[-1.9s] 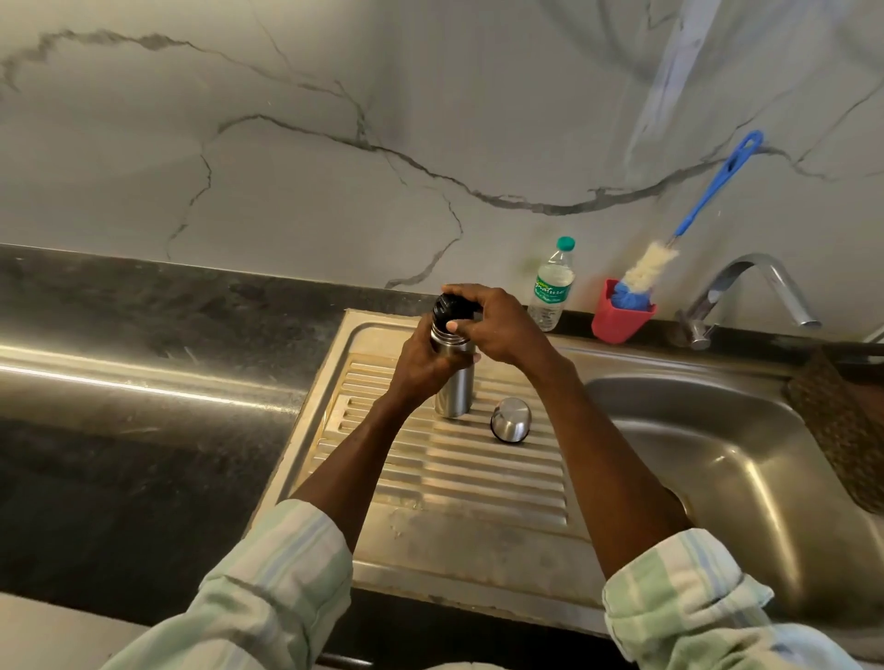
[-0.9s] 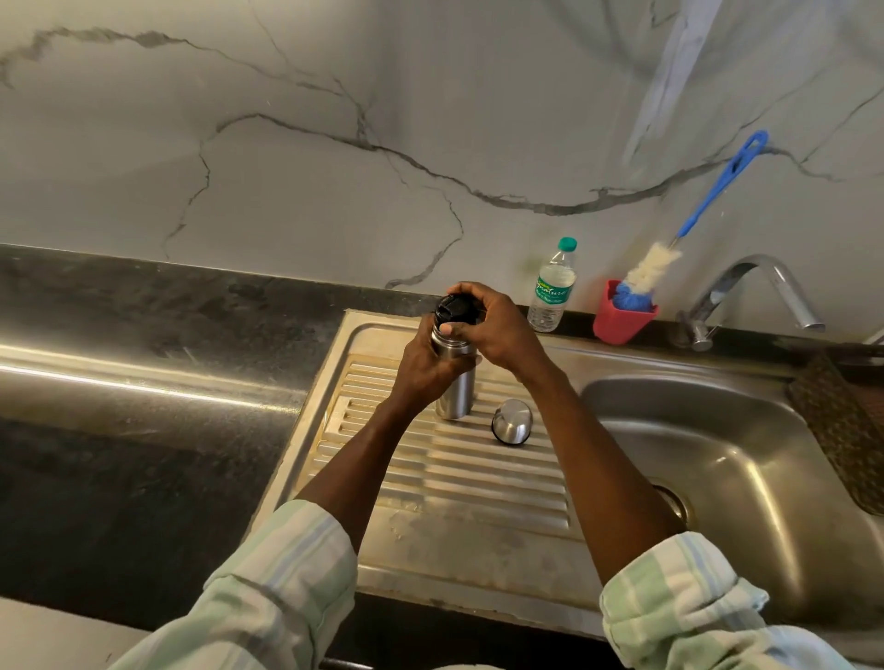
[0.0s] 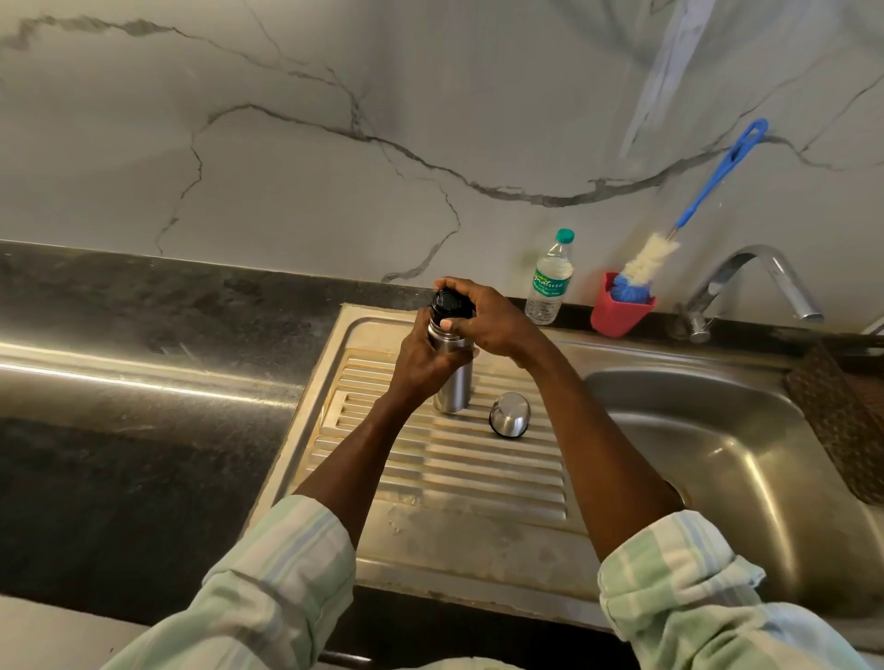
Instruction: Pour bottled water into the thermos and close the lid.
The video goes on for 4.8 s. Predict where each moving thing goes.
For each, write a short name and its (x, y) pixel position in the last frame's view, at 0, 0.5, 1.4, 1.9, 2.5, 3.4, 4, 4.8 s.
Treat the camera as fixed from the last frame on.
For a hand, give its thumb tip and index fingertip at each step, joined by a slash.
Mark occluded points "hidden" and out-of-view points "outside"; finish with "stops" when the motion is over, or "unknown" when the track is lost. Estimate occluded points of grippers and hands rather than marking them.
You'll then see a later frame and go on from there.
steel thermos cup lid: (510, 416) (510, 416) (510, 416) (510, 416) (504, 417) (444, 312) stops
right hand: (442, 327)/(439, 283) (435, 322)/(448, 278) (430, 325)/(441, 289) (462, 303)/(479, 289) (504, 405)/(509, 388) (450, 334)/(440, 272) (442, 319)/(450, 275) (419, 311)/(462, 276)

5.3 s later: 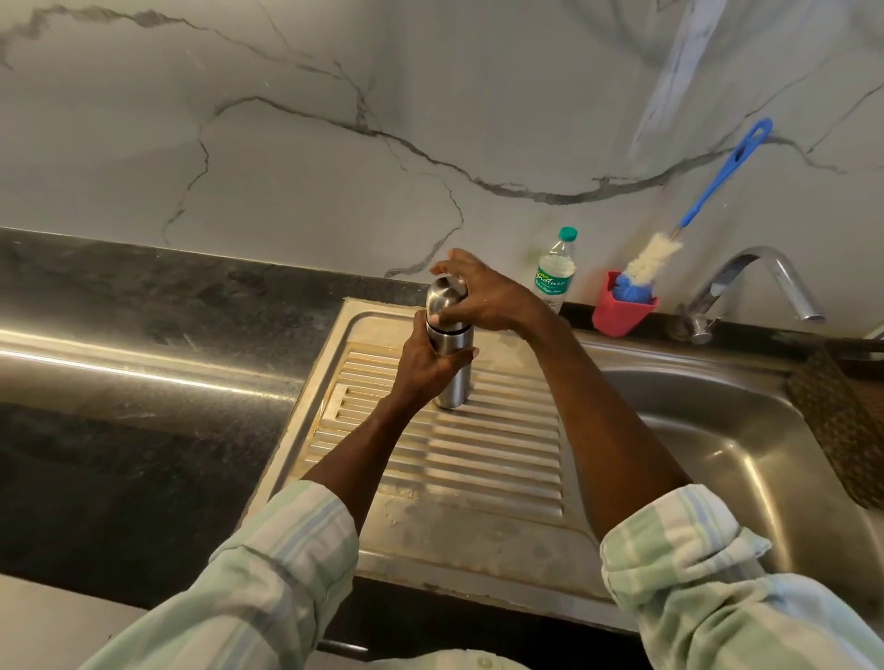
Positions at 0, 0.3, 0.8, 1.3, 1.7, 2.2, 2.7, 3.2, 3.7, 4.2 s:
right hand: (436, 316)/(435, 270) (437, 315)/(432, 273) (418, 298)/(470, 266) (420, 300)/(456, 273) (452, 318)/(421, 283) (456, 318)/(424, 282) (418, 272)/(471, 286) (427, 305)/(444, 270) (415, 317)/(424, 294) (423, 309)/(448, 281)

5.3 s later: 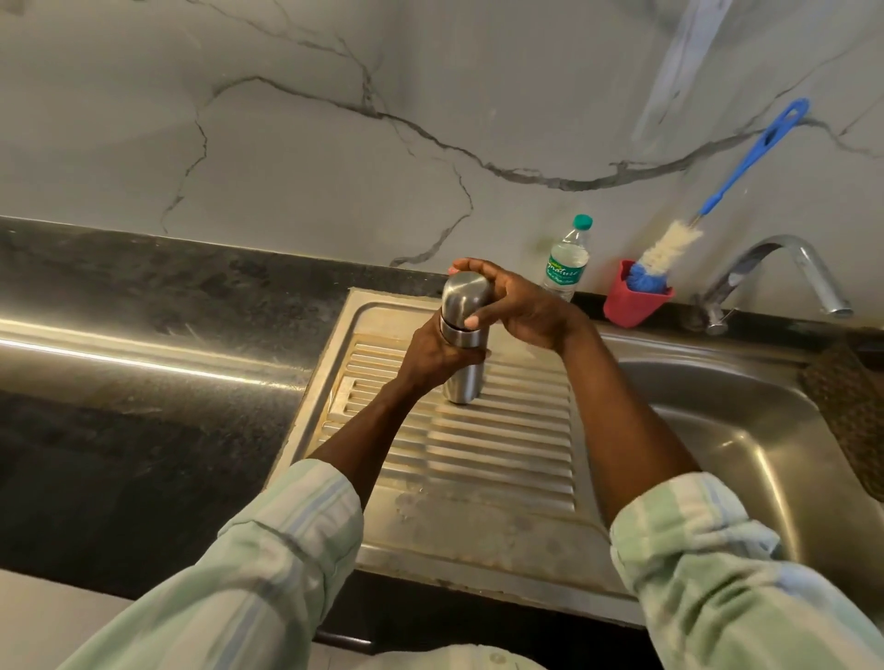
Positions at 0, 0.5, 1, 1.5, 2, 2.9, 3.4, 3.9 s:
stainless steel thermos body: (463, 366) (463, 367) (464, 367) (463, 368) (464, 365) (463, 371) (464, 379) (502, 432)
steel thermos cup lid: (466, 298) (466, 297) (466, 299) (467, 300) (466, 298) (468, 302) (467, 309) (517, 358)
left hand: (486, 355)/(468, 318) (477, 336)/(471, 332) (484, 348)/(466, 328) (491, 348)/(469, 320) (490, 354)/(467, 316) (485, 358)/(468, 324) (490, 373)/(461, 329) (532, 430)/(504, 376)
right hand: (467, 327)/(453, 276) (421, 312)/(478, 287) (441, 329)/(495, 293) (466, 327)/(498, 306) (446, 322)/(450, 292) (441, 326)/(464, 295) (439, 324)/(477, 294) (483, 373)/(527, 338)

